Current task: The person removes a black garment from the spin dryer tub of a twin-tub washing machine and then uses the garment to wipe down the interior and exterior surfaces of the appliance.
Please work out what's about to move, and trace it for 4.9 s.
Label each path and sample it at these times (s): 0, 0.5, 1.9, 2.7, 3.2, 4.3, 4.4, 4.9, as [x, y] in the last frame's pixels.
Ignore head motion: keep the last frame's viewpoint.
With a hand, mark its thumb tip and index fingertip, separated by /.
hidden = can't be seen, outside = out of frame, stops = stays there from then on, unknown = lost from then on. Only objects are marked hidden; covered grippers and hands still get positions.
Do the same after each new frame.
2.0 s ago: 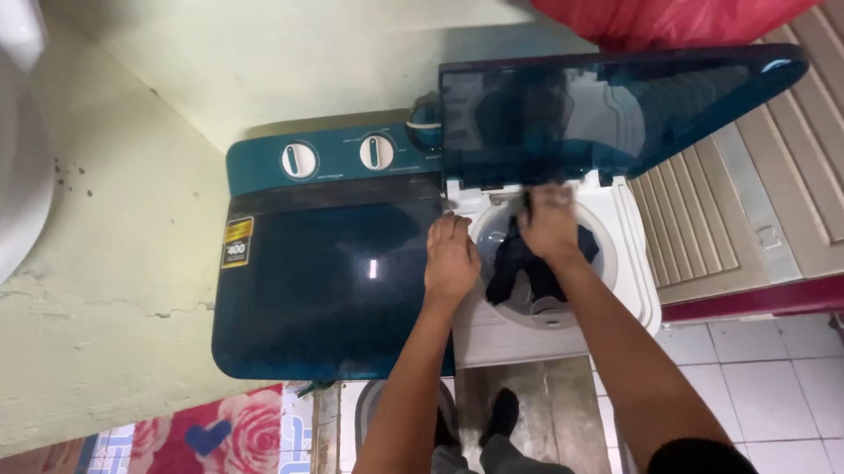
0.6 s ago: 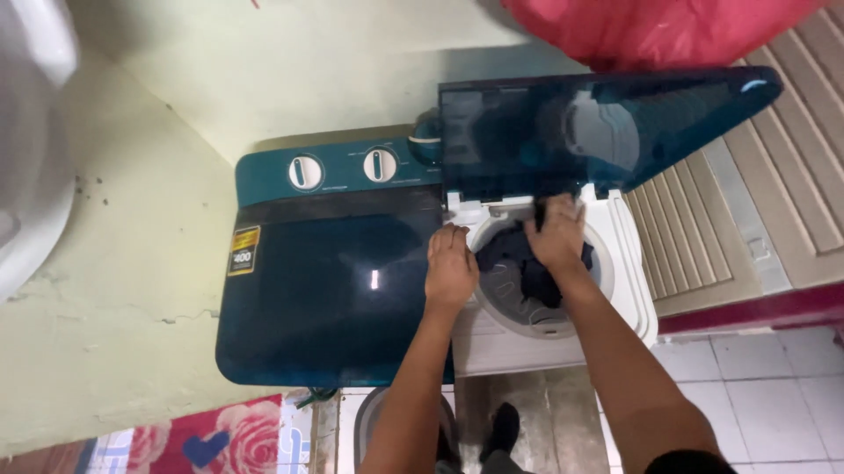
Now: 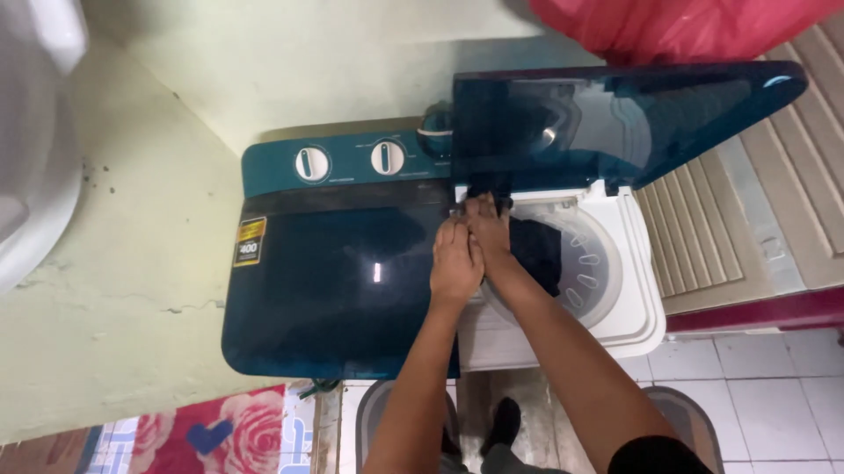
black garment: [525, 248] [524, 246] [551, 220] [611, 182] [580, 174] [521, 196] [530, 203] [521, 213]
right hand: [462, 220]/[468, 202] [470, 234]/[468, 211] [568, 179]/[603, 141] [607, 121]/[666, 88] [569, 140]/[623, 110] [549, 196]/[570, 162] [579, 193]/[603, 164] [554, 195]/[581, 165]

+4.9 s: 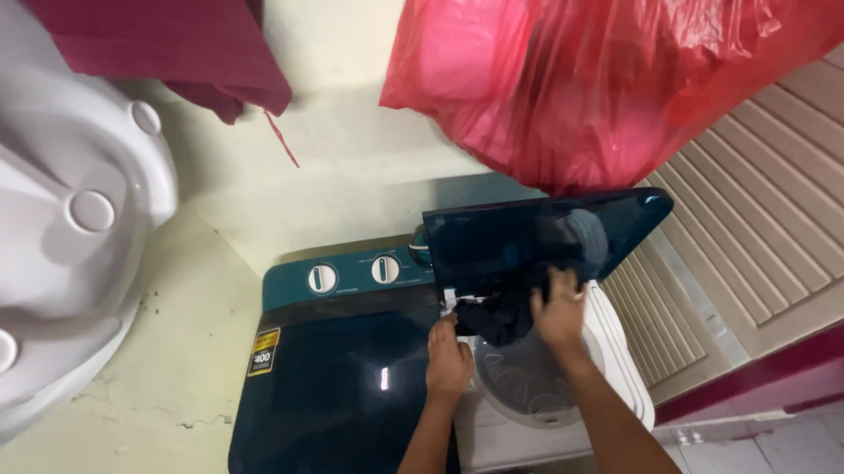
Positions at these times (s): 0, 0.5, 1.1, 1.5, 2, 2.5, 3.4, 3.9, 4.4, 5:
black garment: [509, 311] [514, 299] [516, 315] [501, 302] [495, 302] [521, 315] [504, 317] [504, 319] [505, 353] [543, 338]
right hand: [535, 293]/[553, 267] [485, 301]/[494, 276] [546, 291]/[562, 273] [461, 313]/[456, 288] [451, 315]/[444, 297] [563, 302]/[580, 278] [512, 310]/[544, 285] [515, 309]/[545, 286] [515, 357]/[524, 327] [562, 330]/[589, 308]

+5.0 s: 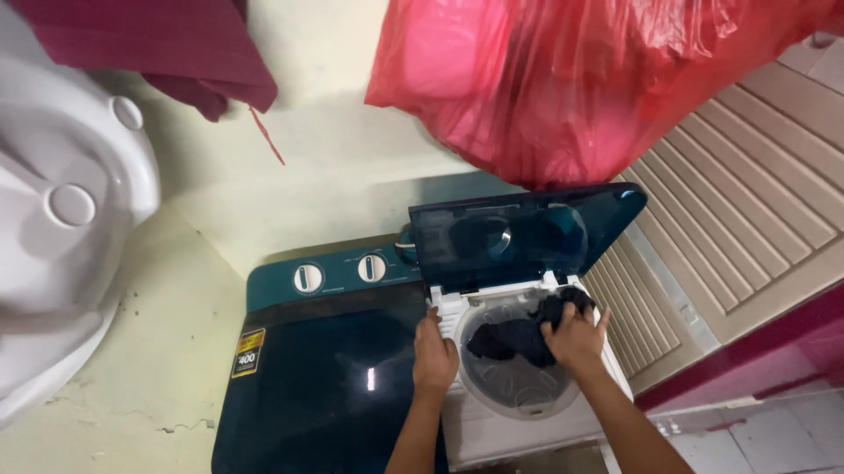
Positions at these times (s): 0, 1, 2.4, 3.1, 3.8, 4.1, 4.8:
black garment: [527, 332] [537, 322] [528, 327] [483, 328] [462, 367] [466, 356] [459, 359]
right hand: [545, 323]/[571, 302] [560, 307]/[587, 285] [555, 315]/[569, 291] [491, 323]/[507, 299] [451, 364]/[447, 343] [463, 352]/[464, 318] [447, 354]/[450, 321]

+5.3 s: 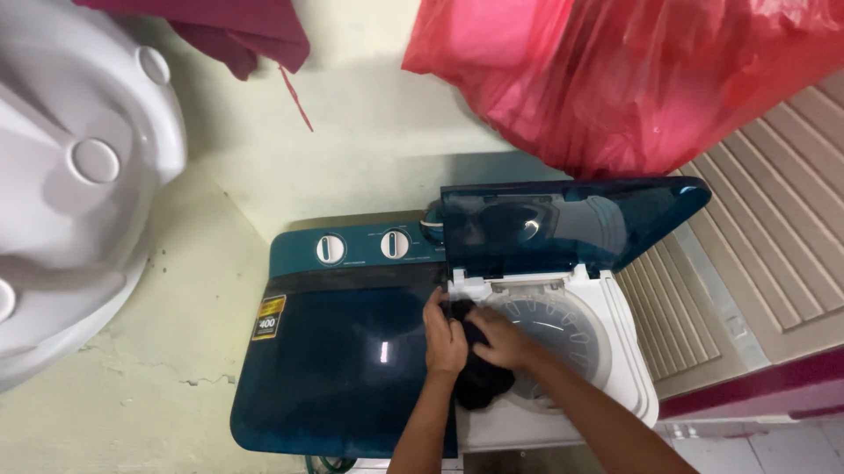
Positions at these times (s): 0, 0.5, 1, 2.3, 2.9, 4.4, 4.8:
black garment: [479, 363] [478, 367] [468, 369] [546, 439] [497, 434] [631, 450] [571, 451]
left hand: [451, 322]/[439, 289] [447, 322]/[434, 289] [444, 322]/[433, 290] [442, 382]/[448, 357] [447, 385]/[453, 361] [454, 382]/[461, 363] [460, 379]/[464, 358]
right hand: [475, 349]/[465, 318] [468, 358]/[460, 328] [454, 358]/[453, 318] [531, 448]/[521, 432] [486, 455]/[468, 429] [636, 444]/[628, 408] [568, 473]/[550, 433]

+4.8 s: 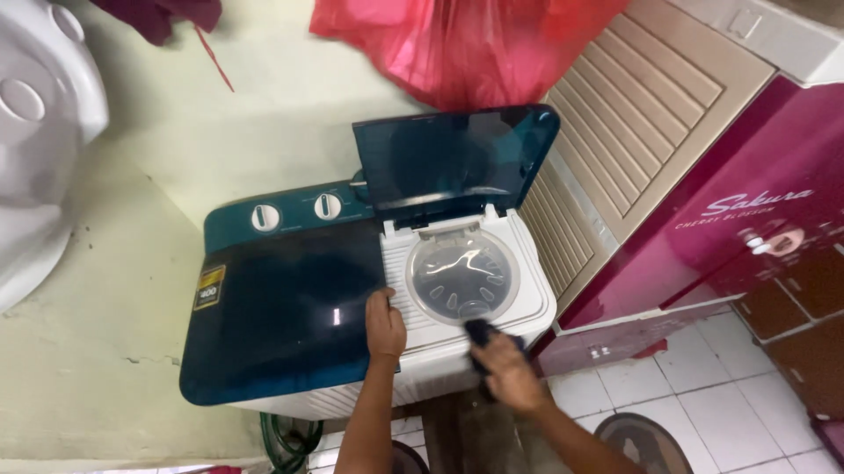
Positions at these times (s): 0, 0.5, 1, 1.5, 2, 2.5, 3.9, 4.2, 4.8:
black garment: [491, 355] [526, 345] [481, 360] [521, 326] [507, 296] [508, 297] [472, 299] [470, 300] [488, 301]
left hand: [390, 309]/[393, 292] [433, 326]/[434, 305] [441, 323]/[431, 302] [447, 325]/[430, 302] [449, 324]/[430, 301] stops
right hand: [491, 376]/[472, 344] [534, 355]/[514, 329] [502, 359]/[481, 330] [505, 298]/[517, 269] [488, 252]/[497, 228] [490, 260]/[498, 238] [445, 276]/[434, 253] [440, 273]/[428, 249] [472, 276]/[469, 247]

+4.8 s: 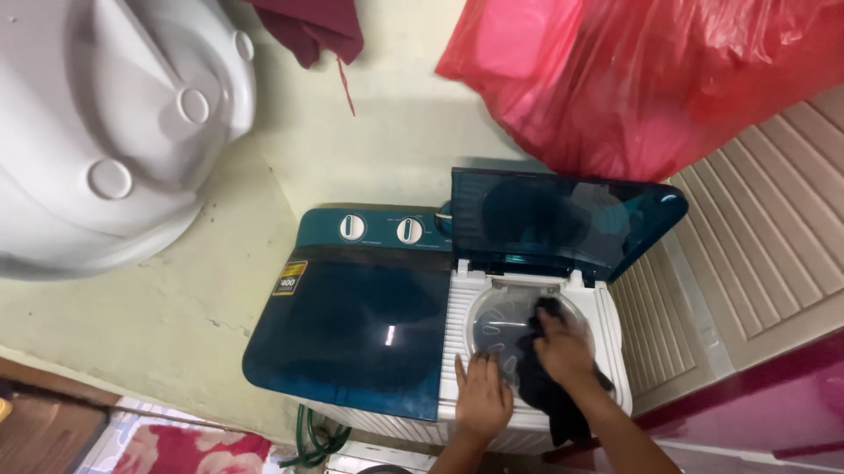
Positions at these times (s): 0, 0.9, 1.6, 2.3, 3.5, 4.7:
black garment: [550, 374] [553, 381] [554, 379] [556, 381] [553, 390] [532, 375]
right hand: [539, 342]/[543, 309] [544, 344]/[552, 319] [551, 346]/[553, 310] [556, 351]/[553, 312] [554, 362]/[561, 331] [492, 335]/[484, 307]

